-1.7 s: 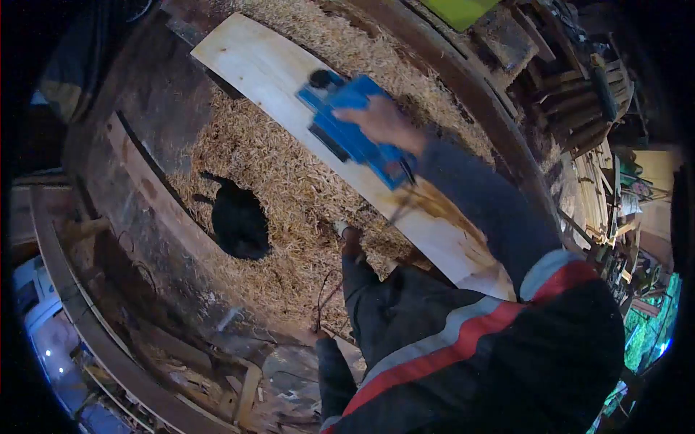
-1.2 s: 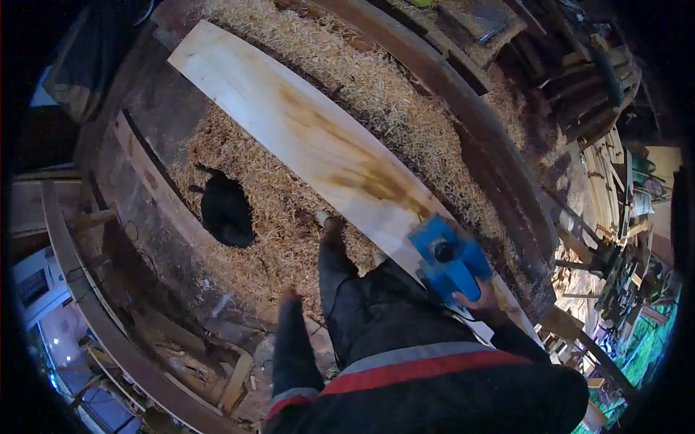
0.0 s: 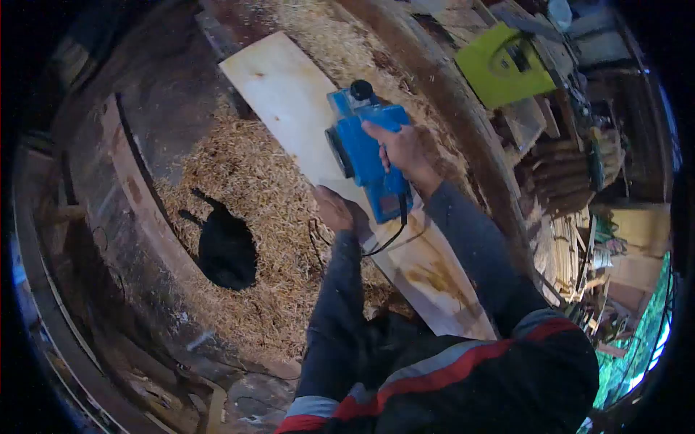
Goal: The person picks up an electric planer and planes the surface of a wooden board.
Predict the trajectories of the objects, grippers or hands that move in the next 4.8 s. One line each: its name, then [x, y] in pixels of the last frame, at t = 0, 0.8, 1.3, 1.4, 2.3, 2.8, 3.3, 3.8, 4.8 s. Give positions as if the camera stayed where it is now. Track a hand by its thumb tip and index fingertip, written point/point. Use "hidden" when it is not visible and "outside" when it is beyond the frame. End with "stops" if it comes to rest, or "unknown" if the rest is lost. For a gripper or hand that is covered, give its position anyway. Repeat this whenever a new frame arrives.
blue electric planer: [371, 150] [301, 71] [459, 274] [473, 305] [459, 267] [463, 288] [474, 345] [449, 286] [474, 365]
black power cord: [369, 253] [357, 184] [440, 344] [453, 351] [447, 335] [450, 334] [453, 333] [456, 332] hidden
left hand: [326, 190]/[311, 184] [322, 187]/[308, 183] [311, 180]/[301, 175] [323, 184]/[314, 180] [334, 207]/[320, 202] [332, 201]/[317, 198] [337, 206]/[331, 208] [331, 206]/[327, 204] [322, 195]/[313, 192]
right hand: [367, 125]/[373, 141] [279, 28]/[278, 32] [463, 292]/[463, 277] [476, 330]/[478, 319] [453, 282]/[451, 267] [459, 298]/[459, 283] [479, 372]/[485, 358] [449, 300]/[449, 285] [477, 387]/[483, 377]

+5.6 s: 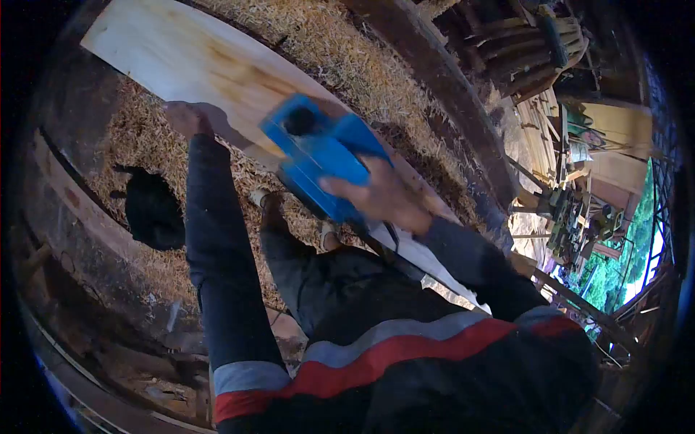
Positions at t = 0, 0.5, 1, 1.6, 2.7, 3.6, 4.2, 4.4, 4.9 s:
blue electric planer: [328, 157] [257, 105] [440, 263] [443, 239] [469, 267] [456, 221] [463, 243] [473, 271] [481, 305]
black power cord: [393, 244] [313, 184] hidden hidden hidden hidden hidden hidden [335, 248]
left hand: [185, 100]/[175, 98] [241, 262]/[233, 260] [247, 121]/[212, 120] [272, 117]/[251, 97] [299, 138]/[276, 120] [321, 148]/[296, 122] [290, 137]/[276, 119] [264, 168]/[252, 155] [368, 353]/[358, 352]
right hand: [325, 184]/[326, 160] [215, 91]/[239, 99] [450, 292]/[454, 275] [453, 273]/[451, 249] [476, 291]/[475, 278] [456, 246]/[453, 238] [460, 268]/[456, 251] [477, 293]/[476, 276] [486, 316]/[486, 311]

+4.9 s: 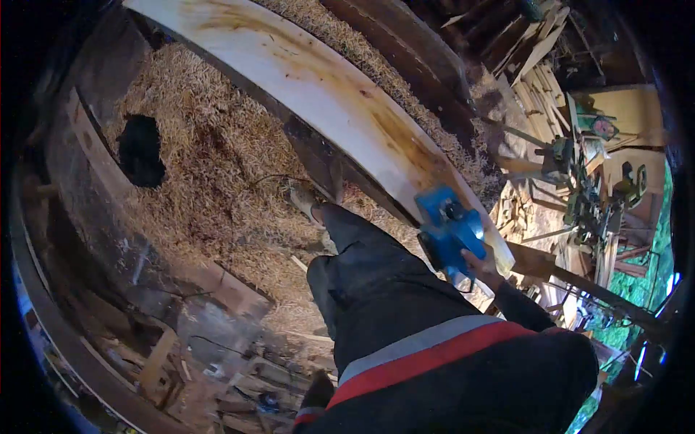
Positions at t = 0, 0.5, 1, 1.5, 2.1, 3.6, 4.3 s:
blue electric planer: [451, 233] [383, 139] [474, 230] [512, 280] [470, 203] [523, 265] [508, 240]
black power cord: [277, 179] [357, 230] [342, 227] [457, 307] [396, 289] [444, 299] [449, 284]
left hand: [305, 327]/[295, 326] [359, 256]/[336, 246] [406, 282]/[401, 276] [453, 312]/[453, 307] [400, 302]/[399, 307] [462, 298]/[455, 295] [470, 277]/[457, 272]
right hand: [463, 253]/[464, 248] [381, 110]/[389, 125] [476, 234]/[470, 222] [519, 301]/[518, 289] [471, 210]/[468, 207] [532, 282]/[531, 268] [517, 257]/[514, 245]

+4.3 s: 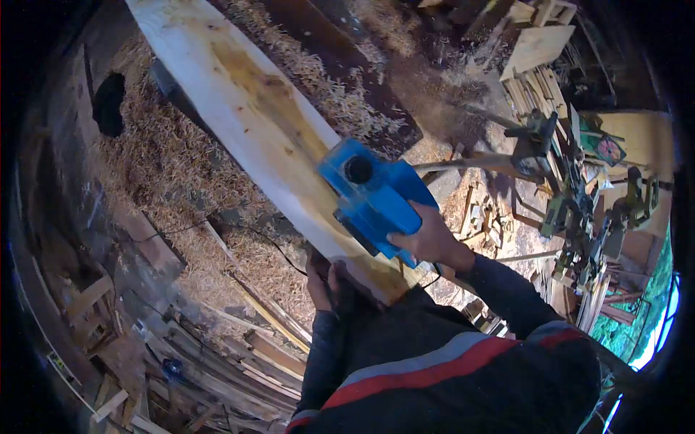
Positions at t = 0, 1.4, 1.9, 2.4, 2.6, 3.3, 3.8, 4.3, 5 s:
blue electric planer: [378, 203] [216, 32] [202, 22] [379, 222] [433, 294] [346, 208] [222, 78] [194, 29] [348, 224]
black power cord: [293, 265] [301, 230] [315, 240] [290, 339] [332, 350] [306, 339] [271, 306] [238, 235] [310, 379]
left hand: [332, 264]/[315, 252] [332, 256]/[302, 247] [332, 262]/[294, 253] [273, 325]/[262, 322] [311, 325]/[302, 321] [279, 310]/[272, 308] [248, 307]/[243, 305] [239, 256]/[233, 255] [251, 358]/[243, 354]
right hand: [391, 237]/[395, 218] [194, 10]/[197, 13] [184, 8]/[187, 12] [387, 234]/[386, 217] [438, 323]/[441, 301] [351, 224]/[353, 203] [199, 62]/[207, 67] [165, 15]/[171, 18] [353, 233]/[353, 229]

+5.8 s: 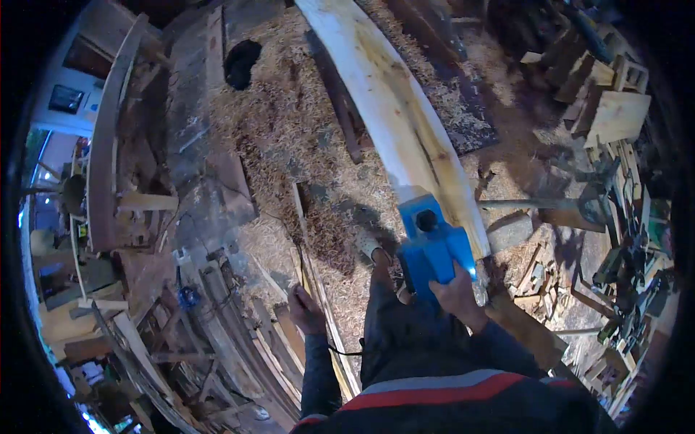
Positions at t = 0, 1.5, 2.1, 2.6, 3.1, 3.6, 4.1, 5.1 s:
blue electric planer: [435, 252] [310, 11] outside [385, 112] [463, 262] [484, 275] [472, 202] [464, 152]
black power cord: [337, 350] [246, 129] [248, 91] [263, 164] [338, 176] [375, 185] [358, 164] [332, 148]
left hand: [299, 289]/[297, 285] [214, 119]/[213, 125] [220, 93]/[221, 100] [236, 129]/[237, 129] [330, 129]/[333, 114] [383, 157]/[386, 136] [364, 148]/[375, 137] [307, 131]/[311, 123]
right hand: [433, 281]/[442, 263] [305, 7]/[311, 11] outside [384, 127]/[393, 121] [455, 295]/[467, 282] [478, 314]/[486, 299] [451, 219]/[459, 210] [440, 155]/[443, 153]

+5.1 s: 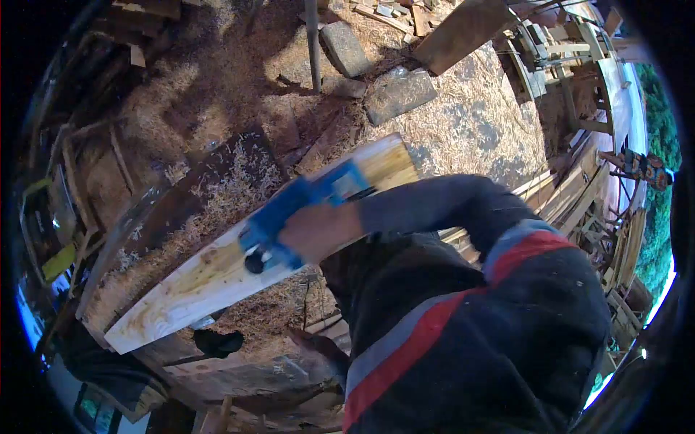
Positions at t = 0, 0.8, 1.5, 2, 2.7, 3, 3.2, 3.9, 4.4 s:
blue electric planer: [293, 217] [406, 141] [273, 221] [205, 268] [156, 316] [160, 315] [190, 296] [380, 180] [235, 251]
black power cord: [306, 304] [280, 303] [257, 302] [256, 306] [262, 328] [310, 331] [315, 344] [403, 241] [244, 309]
left hand: [299, 333]/[290, 328] [348, 256]/[330, 250] [291, 290]/[275, 285] [277, 313]/[263, 310] [280, 339]/[273, 338] [314, 364]/[308, 365] [293, 364]/[288, 366] [283, 300]/[264, 296] [251, 324]/[251, 318]
right hand: [310, 257]/[304, 246] [454, 154]/[440, 142] [305, 241]/[294, 224] [224, 284]/[217, 271] [151, 327]/[152, 320] [159, 322]/[160, 315] [195, 298]/[189, 289] [427, 198]/[412, 176] [261, 277]/[253, 253]

